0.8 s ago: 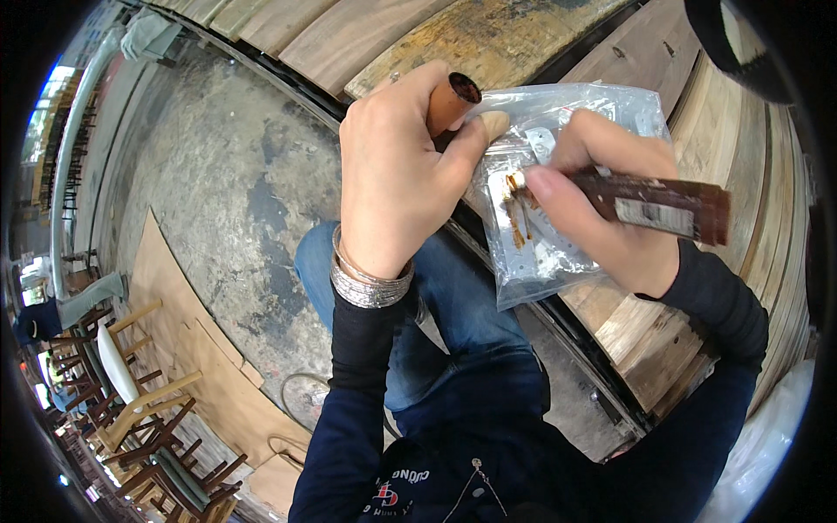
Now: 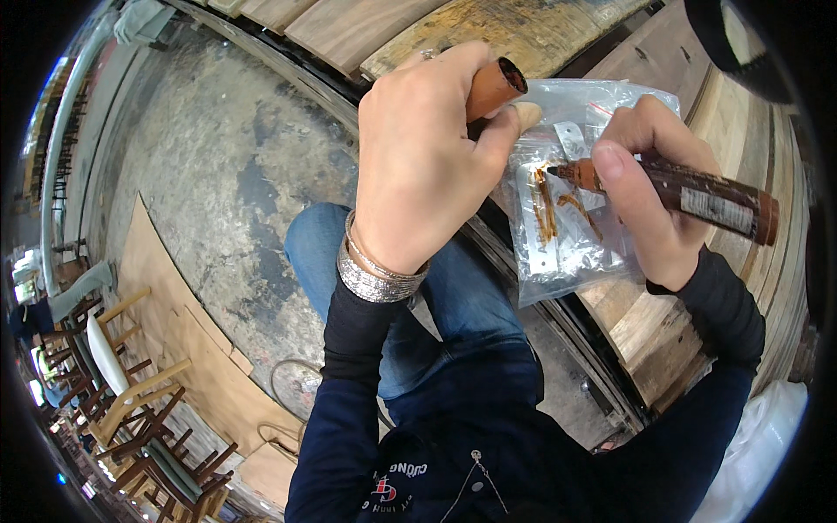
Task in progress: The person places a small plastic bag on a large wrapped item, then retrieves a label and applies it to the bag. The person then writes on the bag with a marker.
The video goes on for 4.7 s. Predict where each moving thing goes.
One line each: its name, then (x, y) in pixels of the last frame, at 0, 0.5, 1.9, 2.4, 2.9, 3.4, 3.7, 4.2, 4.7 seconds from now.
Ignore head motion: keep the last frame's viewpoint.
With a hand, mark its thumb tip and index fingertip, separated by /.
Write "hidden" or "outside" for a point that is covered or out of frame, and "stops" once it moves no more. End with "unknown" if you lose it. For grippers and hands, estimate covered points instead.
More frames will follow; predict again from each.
clear plastic bag of metal plates: (582, 187) (595, 195) (610, 204) (616, 208) (615, 206) (621, 211) (621, 206) (627, 229) (596, 192)
brown marker: (670, 194) (686, 199) (724, 242) (739, 229) (731, 259) (752, 229) (736, 217) (736, 286) (784, 278)
orange-brown marker cap: (494, 88) (499, 99) (493, 130) (488, 138) (487, 137) (488, 145) (486, 142) (507, 169) (465, 107)
left hand: (513, 108)/(475, 110) (518, 119)/(489, 121) (531, 144)/(502, 148) (523, 150)/(497, 153) (533, 150)/(510, 132) (529, 157)/(503, 148) (529, 154)/(499, 142) (547, 179)/(521, 169) (512, 100)/(489, 107)
right hand: (585, 176)/(610, 184) (607, 162)/(634, 192) (667, 212)/(682, 234) (698, 185)/(703, 212) (691, 215)/(701, 249) (733, 188)/(722, 209) (703, 179)/(701, 203) (707, 243)/(712, 271) (771, 239)/(759, 235)

